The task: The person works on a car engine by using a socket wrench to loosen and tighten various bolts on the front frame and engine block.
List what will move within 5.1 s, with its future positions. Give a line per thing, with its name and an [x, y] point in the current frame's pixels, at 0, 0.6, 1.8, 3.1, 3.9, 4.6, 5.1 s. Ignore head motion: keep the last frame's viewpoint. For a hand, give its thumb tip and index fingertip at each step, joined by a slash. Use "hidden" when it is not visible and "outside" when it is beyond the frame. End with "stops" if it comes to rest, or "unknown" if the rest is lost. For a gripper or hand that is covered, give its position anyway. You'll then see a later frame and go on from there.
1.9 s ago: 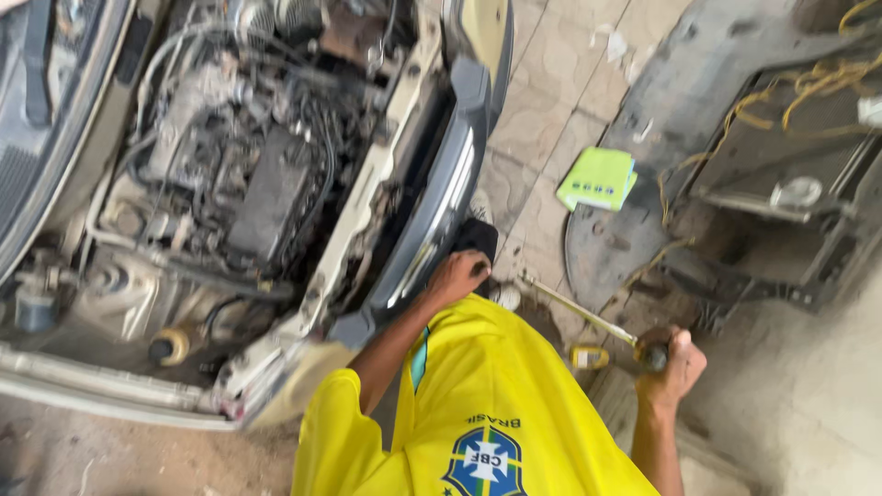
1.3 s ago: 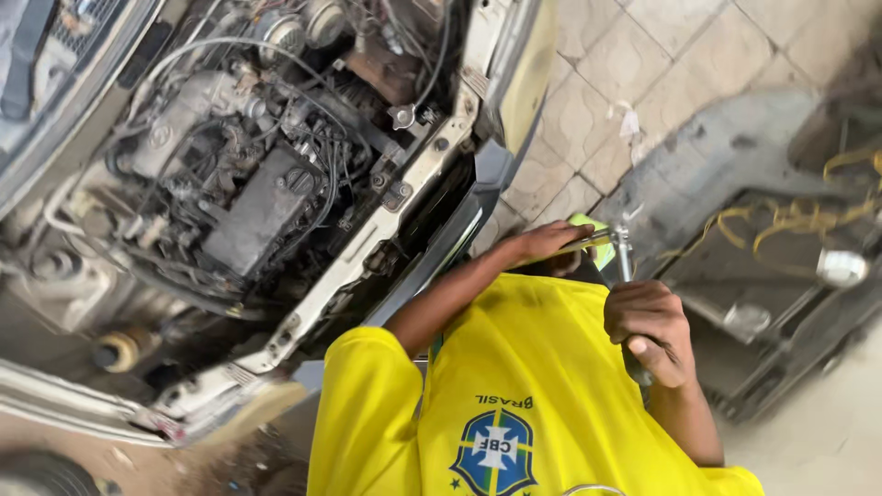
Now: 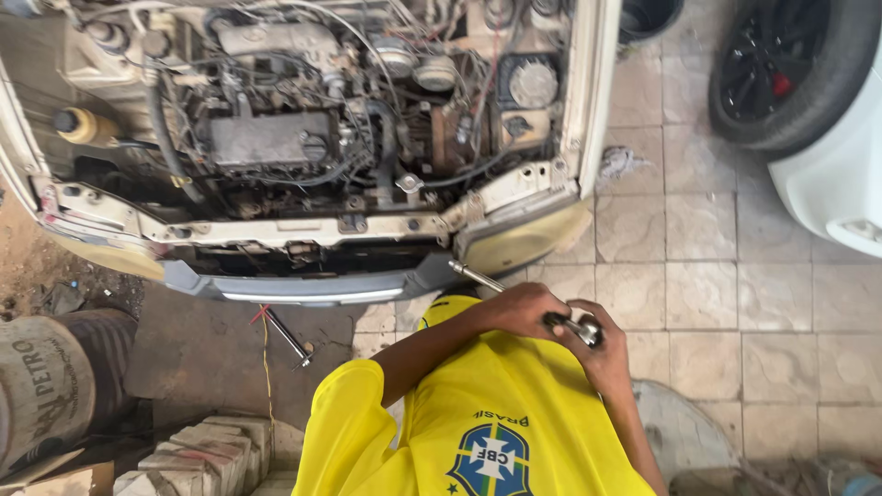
ratchet wrench with long extension bar: [544, 313] [570, 261] [536, 282] [400, 389] [299, 362] [204, 320] [125, 285]
left hand: [563, 342]/[554, 323] [588, 281]/[570, 269] [547, 289]/[529, 281] [408, 399]/[396, 385] [345, 429]/[342, 426] [271, 424]/[277, 425] [152, 392]/[153, 391]
right hand: [560, 329]/[570, 305] [602, 270]/[601, 256] [557, 279]/[533, 252] [414, 387]/[408, 374] [302, 367]/[297, 354] [208, 323]/[207, 311] [132, 287]/[133, 278]

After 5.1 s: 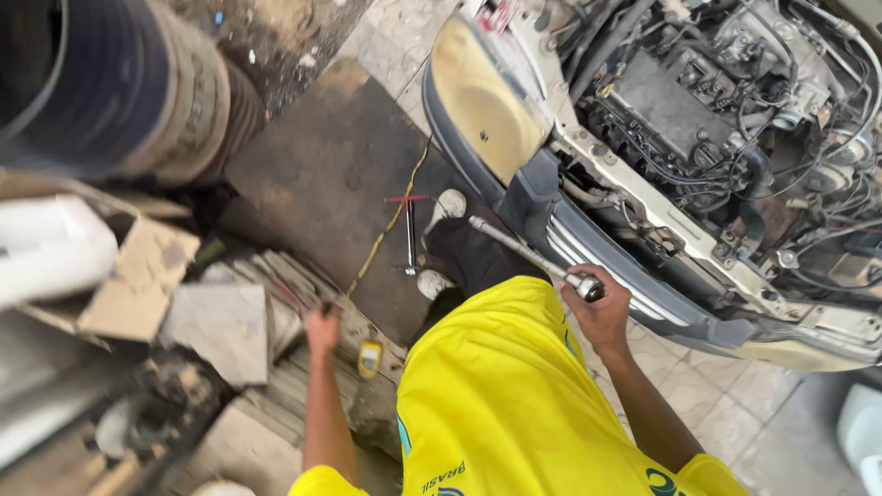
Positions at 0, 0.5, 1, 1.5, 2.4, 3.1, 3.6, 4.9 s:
ratchet wrench with long extension bar: [542, 262] [513, 146] [511, 151] [468, 139] [429, 72] [433, 66] [433, 74] [412, 98]
left hand: [342, 299]/[334, 291] [369, 194]/[360, 193] [440, 44]/[439, 40] [486, 17]/outside [483, 12]/outside [445, 31]/[446, 42] [485, 23]/outside [410, 40]/[435, 52]
right hand: [562, 282]/[569, 271] [527, 170]/[536, 159] [517, 179]/[530, 172] [456, 161]/[472, 166] [414, 89]/[429, 97] [421, 79]/[434, 87] [419, 90]/[433, 96] [390, 112]/[401, 122]

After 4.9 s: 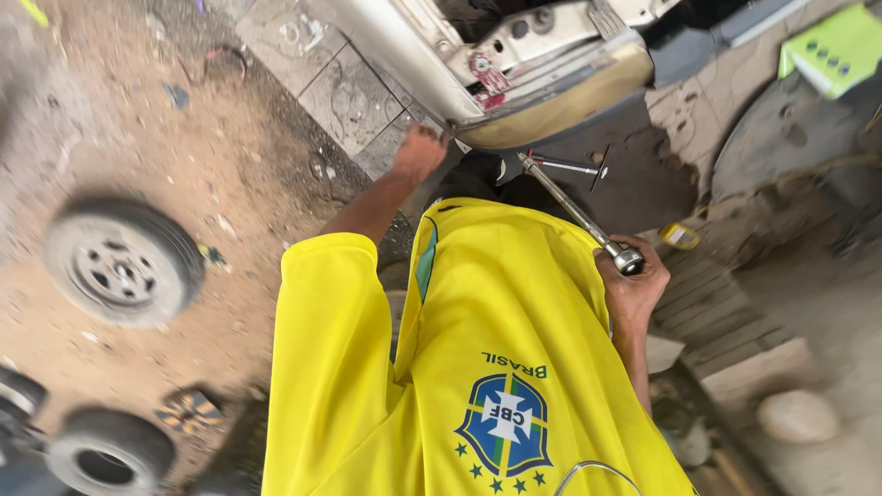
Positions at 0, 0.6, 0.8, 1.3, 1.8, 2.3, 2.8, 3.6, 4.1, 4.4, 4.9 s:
ratchet wrench with long extension bar: [582, 216] [568, 269] [555, 254] [473, 213] [442, 222] [440, 208] [386, 204] [371, 177] [373, 170] [375, 166] [381, 166]
small metal socket: hidden [400, 128] [438, 138] hidden hidden hidden hidden hidden hidden hidden hidden
left hand: [432, 152]/[447, 123] [415, 143]/[451, 123] [429, 161]/[450, 134] [442, 167]/[446, 168] [428, 167]/[425, 178] [438, 146]/[434, 155] [405, 161]/[398, 170] [399, 145]/[393, 149] [400, 141]/[393, 143] [399, 137]/[392, 138] [409, 134]/[402, 136]
right hand: [603, 251]/[613, 240] [577, 299]/[584, 295] [564, 282]/[569, 278] [493, 240]/[494, 234] [457, 249]/[458, 245] [446, 239]/[451, 234] [375, 231]/[374, 238] [351, 202]/[353, 200] [352, 196]/[353, 197] [360, 192]/[365, 193] [362, 192]/[361, 196]

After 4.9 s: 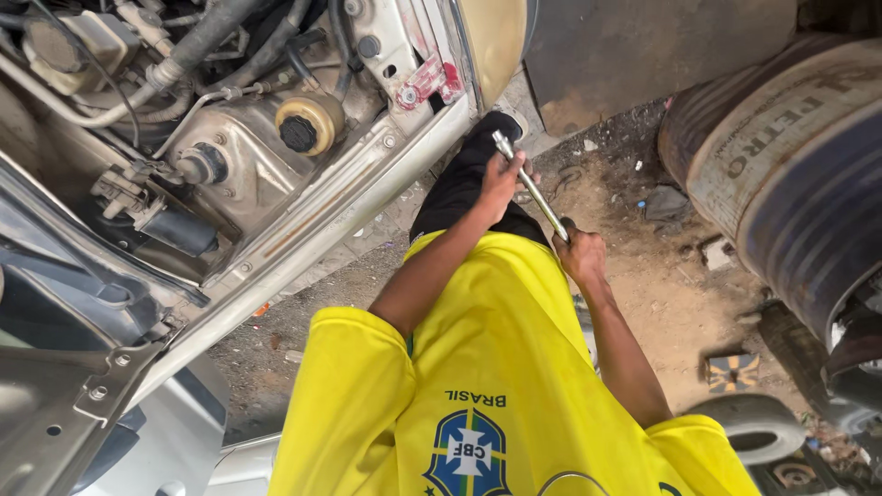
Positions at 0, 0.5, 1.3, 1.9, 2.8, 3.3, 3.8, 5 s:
ratchet wrench with long extension bar: [542, 201] [587, 197] outside outside outside outside outside [568, 36]
left hand: [521, 153]/[522, 160] [543, 173]/[534, 164] [582, 140]/[524, 124] [594, 162]/[542, 151] [569, 112]/[467, 92] [547, 97]/[474, 72] [539, 98]/[506, 84] outside
right hand: [558, 237]/[563, 236] [601, 243]/[607, 249] [837, 192]/[833, 207] outside [583, 54]/outside [572, 75]/[583, 11] [545, 51]/outside [666, 47]/[663, 16]

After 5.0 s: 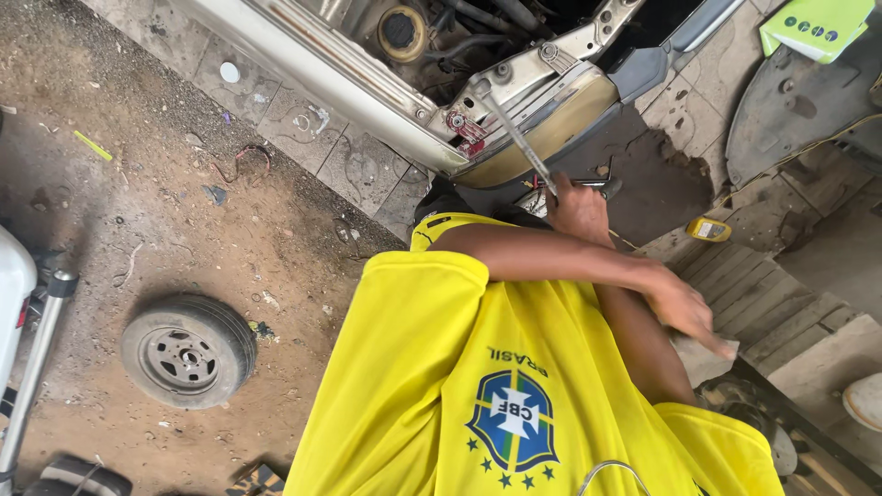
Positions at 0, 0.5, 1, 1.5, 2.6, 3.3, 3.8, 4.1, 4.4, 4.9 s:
ratchet wrench with long extension bar: [524, 146] [480, 161] [481, 151] [563, 192] outside outside outside outside outside outside
left hand: [721, 360]/[682, 342] [733, 367]/[678, 345] [705, 376]/[664, 338] [734, 376]/[703, 353] [595, 94]/[578, 38] [534, 82]/[527, 26] [661, 14]/outside [713, 25]/[683, 9] outside outside
right hand: [548, 192]/[555, 181] [525, 194]/[519, 180] [519, 196]/[520, 181] [574, 244]/[581, 228] outside outside outside outside outside outside

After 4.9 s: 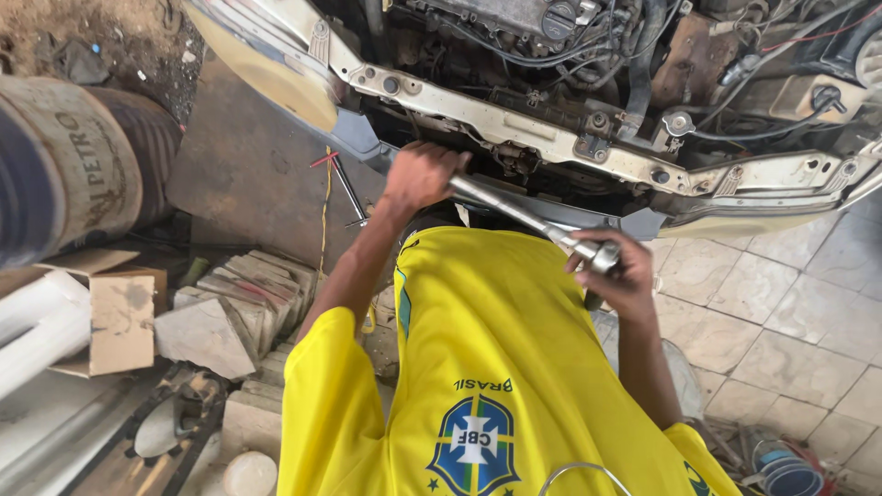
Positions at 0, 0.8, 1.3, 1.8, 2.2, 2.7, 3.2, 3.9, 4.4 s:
ratchet wrench with long extension bar: [537, 223] [467, 348] [454, 376] [504, 325] [457, 288] [449, 268] [471, 261] [481, 263] [437, 287]
small metal socket: hidden hidden hidden hidden [321, 286] [397, 283] [395, 262] [394, 237] [376, 267]
left hand: [460, 173]/[453, 167] [405, 323]/[396, 326] [353, 321]/[344, 329] [202, 338]/[195, 335] [327, 279]/[331, 280] [404, 283]/[398, 283] [417, 257]/[409, 254] [397, 236]/[388, 237] [378, 266]/[370, 263]
right hand: [577, 273]/[580, 236] [501, 374]/[510, 365] [516, 420]/[525, 402] [536, 361]/[547, 370] [485, 318]/[491, 320] [462, 281]/[472, 284] [476, 280]/[481, 277] [484, 287]/[490, 281] [447, 315]/[449, 300]

